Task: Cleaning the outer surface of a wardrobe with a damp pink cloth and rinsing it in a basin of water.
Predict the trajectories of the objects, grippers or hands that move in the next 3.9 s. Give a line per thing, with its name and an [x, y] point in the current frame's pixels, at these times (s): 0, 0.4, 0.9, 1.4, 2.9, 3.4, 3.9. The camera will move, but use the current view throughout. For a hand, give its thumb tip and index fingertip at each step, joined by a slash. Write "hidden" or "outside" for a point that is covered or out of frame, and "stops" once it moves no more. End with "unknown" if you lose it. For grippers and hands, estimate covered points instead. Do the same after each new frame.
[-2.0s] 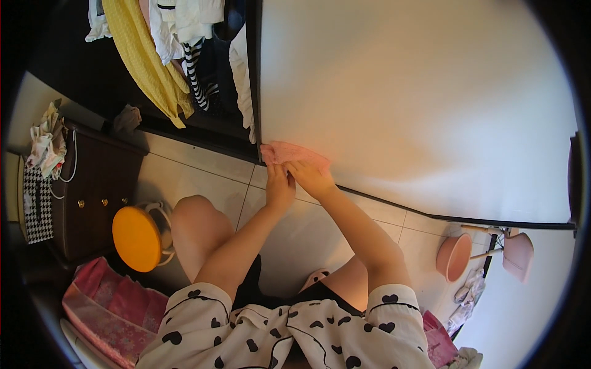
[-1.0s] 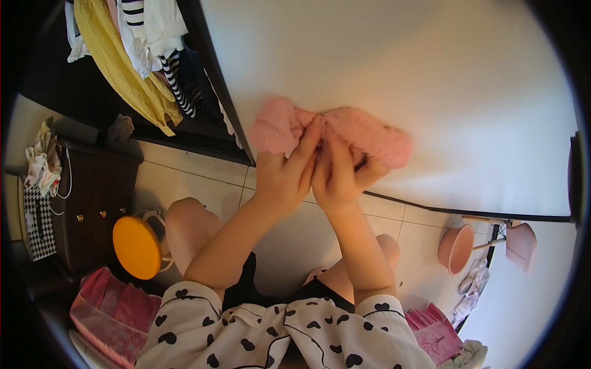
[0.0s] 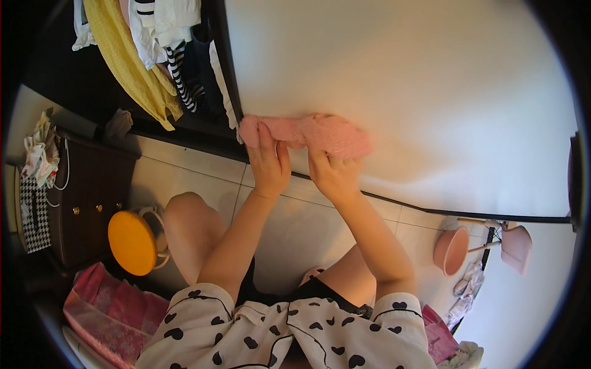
pink cleaning cloth: [305, 132] [292, 166] [352, 154] [332, 174] [442, 164] [451, 138] [420, 169]
left hand: [278, 146]/[256, 123] [276, 180]/[266, 155] [323, 180]/[321, 152] [311, 194]/[322, 174] [404, 173]/[429, 157] [409, 170]/[430, 144] [382, 190]/[403, 172]
right hand: [314, 148]/[305, 134] [296, 183]/[291, 171] [344, 167]/[354, 155] [328, 187]/[336, 176] [432, 162]/[452, 159] [439, 155]/[455, 145] [417, 173]/[432, 163]

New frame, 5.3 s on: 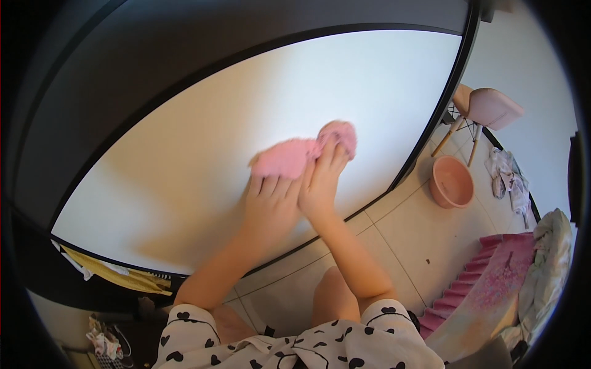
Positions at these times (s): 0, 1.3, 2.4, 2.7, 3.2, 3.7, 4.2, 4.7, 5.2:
pink cleaning cloth: [305, 151] [329, 105] [333, 185] [345, 135] [337, 203] [314, 203] [308, 224] [308, 226] [310, 241]
left hand: [290, 193]/[297, 163] [302, 159]/[310, 132] [314, 217]/[321, 199] [329, 183]/[335, 155] [322, 229]/[326, 218] [295, 233]/[297, 215] [299, 250]/[302, 235] [291, 252]/[292, 240] [298, 260]/[302, 249]
right hand: [304, 160]/[325, 134] [333, 107]/[360, 81] [330, 183]/[344, 167] [345, 142]/[356, 118] [337, 199]/[348, 190] [308, 207]/[313, 193] [309, 221]/[319, 213] [300, 228]/[301, 219] [314, 233]/[315, 232]

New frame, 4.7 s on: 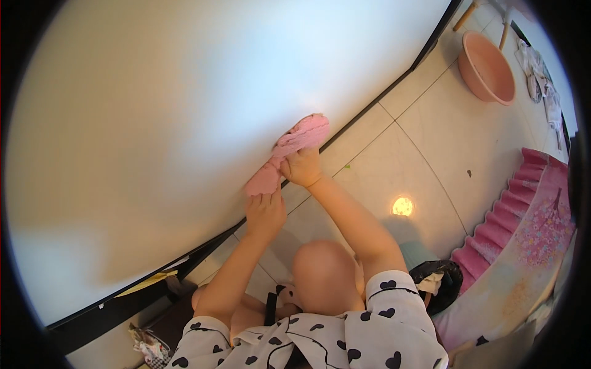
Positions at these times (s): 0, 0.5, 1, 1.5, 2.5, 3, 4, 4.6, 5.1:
pink cleaning cloth: [286, 150] [305, 161] [297, 145] [311, 158] hidden hidden hidden [535, 76] [478, 75]
left hand: [273, 198]/[268, 179] [294, 194]/[296, 177] [282, 200]/[281, 187] [288, 215]/[282, 182] unknown
right hand: [273, 159]/[271, 145] [307, 149]/[310, 144] [275, 156]/[290, 133] [317, 156]/[329, 140] unknown

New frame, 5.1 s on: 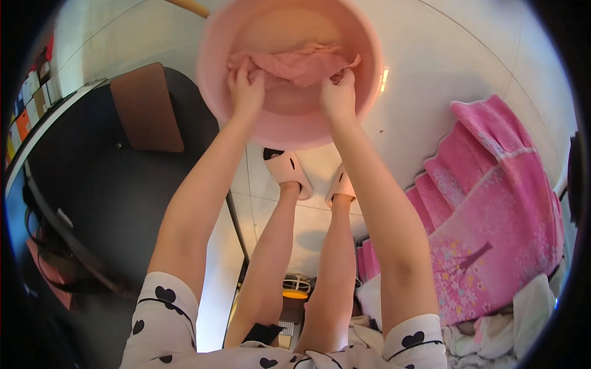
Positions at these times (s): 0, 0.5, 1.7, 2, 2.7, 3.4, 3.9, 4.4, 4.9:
pink cleaning cloth: [294, 65] [289, 62] [298, 76] [301, 75] [284, 89] [296, 64] [302, 81] [285, 58] [289, 61]
left hand: [257, 71]/[245, 60] [289, 63]/[279, 52] [281, 68]/[278, 48] [309, 85]/[303, 74] [279, 96]/[280, 79] [278, 80]/[277, 52] [310, 93]/[308, 90] [270, 55]/[259, 45] [294, 73]/[282, 52]
right hand: [324, 79]/[337, 64] [297, 54]/[299, 59] [313, 76]/[333, 66] [308, 57]/[298, 59] [286, 114]/[290, 75] [307, 77]/[317, 59] [302, 52]/[285, 58] [309, 71]/[323, 59] [300, 61]/[306, 58]

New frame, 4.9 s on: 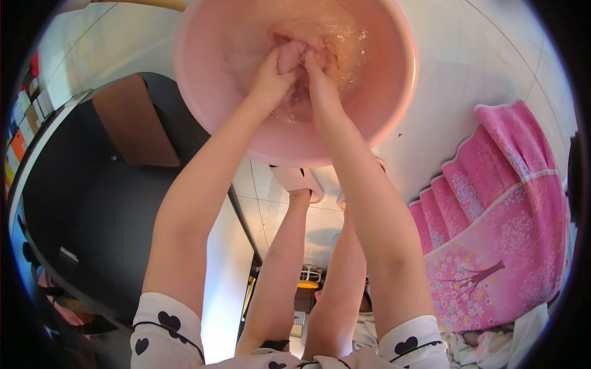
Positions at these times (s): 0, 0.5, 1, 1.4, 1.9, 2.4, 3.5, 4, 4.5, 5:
pink cleaning cloth: [295, 57] [300, 84] [305, 55] [318, 67] [302, 111] [299, 113] [292, 135] outside hidden hidden
left hand: [302, 72]/[287, 46] [308, 85]/[300, 84] [290, 76]/[278, 51] [292, 102]/[283, 99] [275, 83]/[280, 78] [327, 132]/[303, 110] [273, 153]/[265, 129] outside unknown
right hand: [309, 58]/[316, 52] [311, 65]/[293, 70] [308, 77]/[327, 49] [314, 82]/[341, 64] [318, 115]/[303, 97] [315, 78]/[291, 97] [310, 164]/[306, 124] outside/[317, 315] unknown

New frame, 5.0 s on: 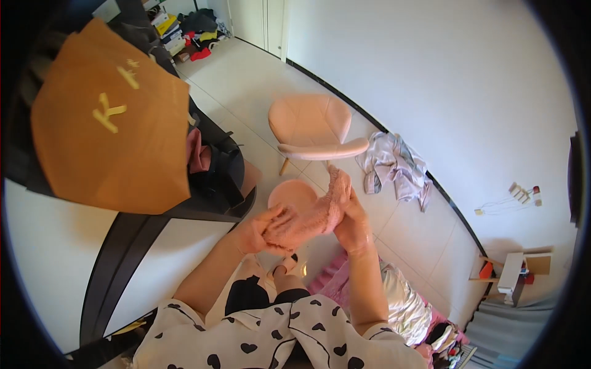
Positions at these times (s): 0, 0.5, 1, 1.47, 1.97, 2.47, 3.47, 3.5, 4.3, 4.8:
pink cleaning cloth: [312, 216] [269, 215] [141, 272] hidden hidden [37, 240] hidden hidden hidden [97, 216]
left hand: [272, 208]/[289, 212] [203, 228]/[205, 215] [110, 301]/[108, 293] unknown
right hand: [338, 204]/[336, 174] [352, 192]/[352, 164] [199, 239]/[190, 216] unknown

